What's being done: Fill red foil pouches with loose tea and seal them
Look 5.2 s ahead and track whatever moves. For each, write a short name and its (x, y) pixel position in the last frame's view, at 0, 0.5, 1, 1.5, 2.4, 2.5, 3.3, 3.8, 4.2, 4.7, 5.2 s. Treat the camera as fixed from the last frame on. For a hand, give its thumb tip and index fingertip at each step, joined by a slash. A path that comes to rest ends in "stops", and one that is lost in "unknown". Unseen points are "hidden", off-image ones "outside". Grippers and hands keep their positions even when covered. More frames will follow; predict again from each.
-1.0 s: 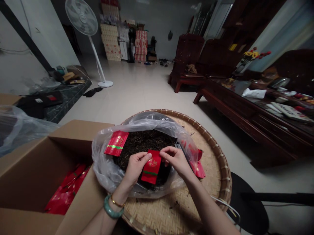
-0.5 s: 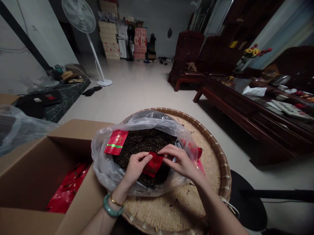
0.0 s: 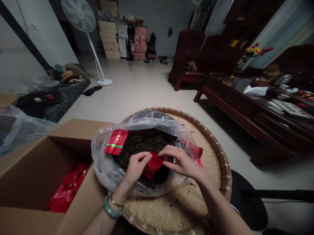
red foil pouch with green stripe: (153, 166) (153, 167) (154, 169) (154, 166) (156, 169) (155, 169) (157, 169) (158, 171) (157, 171) (156, 167) (156, 173)
black handheld heat sealer: (180, 146) (180, 146) (180, 146) (179, 151) (170, 164) (167, 163) (169, 160) (168, 159) (167, 158) (178, 150) (184, 161)
left hand: (152, 155)/(154, 156) (151, 156)/(154, 157) (154, 156)/(156, 158) (163, 164)/(160, 158) (165, 174)/(163, 164) (163, 174)/(163, 165) (164, 171)/(161, 168) (164, 173)/(162, 169) (164, 173)/(161, 169) (164, 169)/(160, 164) (160, 158)/(159, 161)
right hand: (162, 162)/(158, 160) (165, 154)/(163, 154) (158, 157)/(159, 158) (171, 152)/(171, 145) (170, 173)/(164, 158) (167, 172)/(161, 160) (169, 164)/(164, 156) (165, 164)/(161, 156) (164, 163)/(160, 156) (175, 154)/(175, 145) (159, 158)/(160, 163)

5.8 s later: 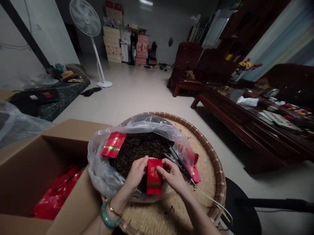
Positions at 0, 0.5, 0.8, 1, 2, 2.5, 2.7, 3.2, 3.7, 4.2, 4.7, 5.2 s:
red foil pouch with green stripe: (155, 176) (164, 167) (158, 157) (137, 159) hidden hidden hidden hidden hidden hidden hidden hidden
red foil pouch with green stripe: (113, 145) (113, 145) (113, 145) (113, 145) (116, 143) (161, 180) (161, 174) (154, 163) (155, 165) (153, 165) (152, 159) (156, 165)
left hand: (150, 155)/(155, 160) (154, 163)/(153, 159) (152, 168)/(152, 164) unknown
right hand: (158, 165)/(159, 167) (169, 160)/(171, 166) (163, 151)/(167, 158) (146, 149)/(150, 154) (167, 160)/(164, 159) (163, 164)/(160, 154) (161, 167)/(164, 152) (161, 164)/(161, 153) (166, 157)/(164, 147) (166, 159)/(162, 152) (164, 161)/(159, 158) (160, 162)/(153, 162)

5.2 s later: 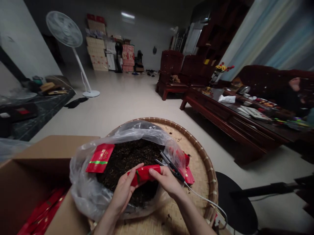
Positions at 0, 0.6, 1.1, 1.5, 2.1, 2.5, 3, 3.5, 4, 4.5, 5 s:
red foil pouch with green stripe: (144, 174) (143, 174) (134, 170) (123, 167) (122, 168) (127, 169) (128, 168) (134, 167) (134, 167) (137, 165) (137, 170)
handful of loose dark tea leaves: hidden hidden hidden hidden hidden (146, 167) (145, 168) (151, 167) (154, 163) (147, 155) (145, 155)
left hand: (135, 168)/(143, 164) (140, 176)/(138, 161) (135, 175)/(135, 163) (126, 170)/(122, 160) (124, 170)/(120, 159) (129, 171)/(126, 160) (132, 171)/(126, 158) (135, 171)/(134, 159) (130, 164)/(136, 160) (139, 163)/(143, 158) (138, 166)/(140, 166)
right hand: (148, 170)/(142, 171) (149, 167)/(140, 173) (155, 161)/(148, 165) (136, 183)/(135, 160) (139, 185)/(133, 174) (143, 172)/(141, 164) (149, 159)/(143, 158) (153, 159)/(149, 158) (155, 170)/(155, 155) (150, 154)/(149, 145) (152, 148)/(148, 144)

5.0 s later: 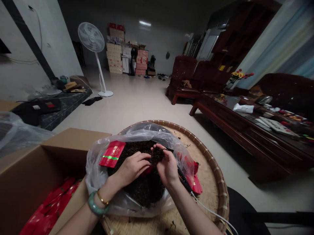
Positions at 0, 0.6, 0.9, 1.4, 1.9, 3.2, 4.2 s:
right hand: (164, 150)/(160, 145) (159, 163)/(153, 149) (158, 161)/(154, 148) (162, 159)/(161, 148) (154, 165)/(154, 164) (150, 160)/(147, 160) (148, 174)/(148, 169)

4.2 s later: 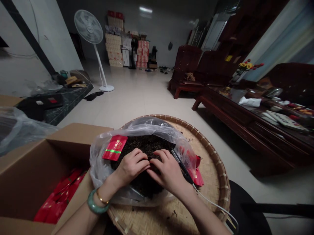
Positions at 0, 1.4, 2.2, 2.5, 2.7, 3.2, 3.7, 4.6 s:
red foil pouch with green stripe: (149, 167) (151, 164) (143, 167) (142, 169) (142, 170) (148, 171) stops
left hand: (149, 165)/(149, 164) (153, 169)/(153, 162) (142, 168)/(144, 157) (137, 166)/(142, 164) (137, 168)/(141, 167) (147, 168)/(146, 170) (144, 170)/(147, 169) (148, 175)/(150, 174)
right hand: (150, 167)/(150, 163) (155, 159)/(156, 155) (156, 161)/(149, 154) (153, 158)/(150, 159) (153, 160)/(151, 160) (150, 163)/(149, 161) (152, 166)/(148, 164) (152, 169)/(151, 170)

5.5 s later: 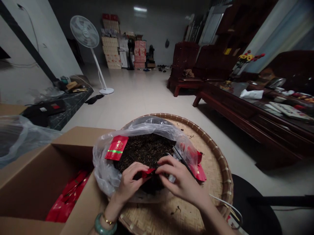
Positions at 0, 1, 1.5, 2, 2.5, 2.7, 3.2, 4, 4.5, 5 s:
red foil pouch with green stripe: (148, 174) (156, 178) (155, 176) (151, 175) (154, 179) (152, 177) (153, 175) (154, 179) (152, 175) (151, 182)
black handheld heat sealer: (182, 162) (182, 162) (182, 162) (176, 160) (168, 170) (167, 167) (162, 175) (166, 166) (176, 161) (183, 167)
left hand: (148, 175)/(148, 172) (157, 167)/(156, 165) (163, 174)/(160, 167) (159, 171)/(157, 166) (163, 180)/(159, 176) (161, 178)/(157, 175) (160, 181)/(158, 175) (162, 181)/(159, 178) (159, 177)/(155, 172) (157, 169)/(156, 172)
right hand: (162, 173)/(156, 172) (159, 164)/(162, 167) (156, 163)/(158, 168) (176, 164)/(176, 153) (166, 176)/(162, 167) (165, 171)/(162, 164) (165, 183)/(158, 165) (167, 174)/(159, 165) (177, 165)/(175, 155) (157, 169)/(156, 176)

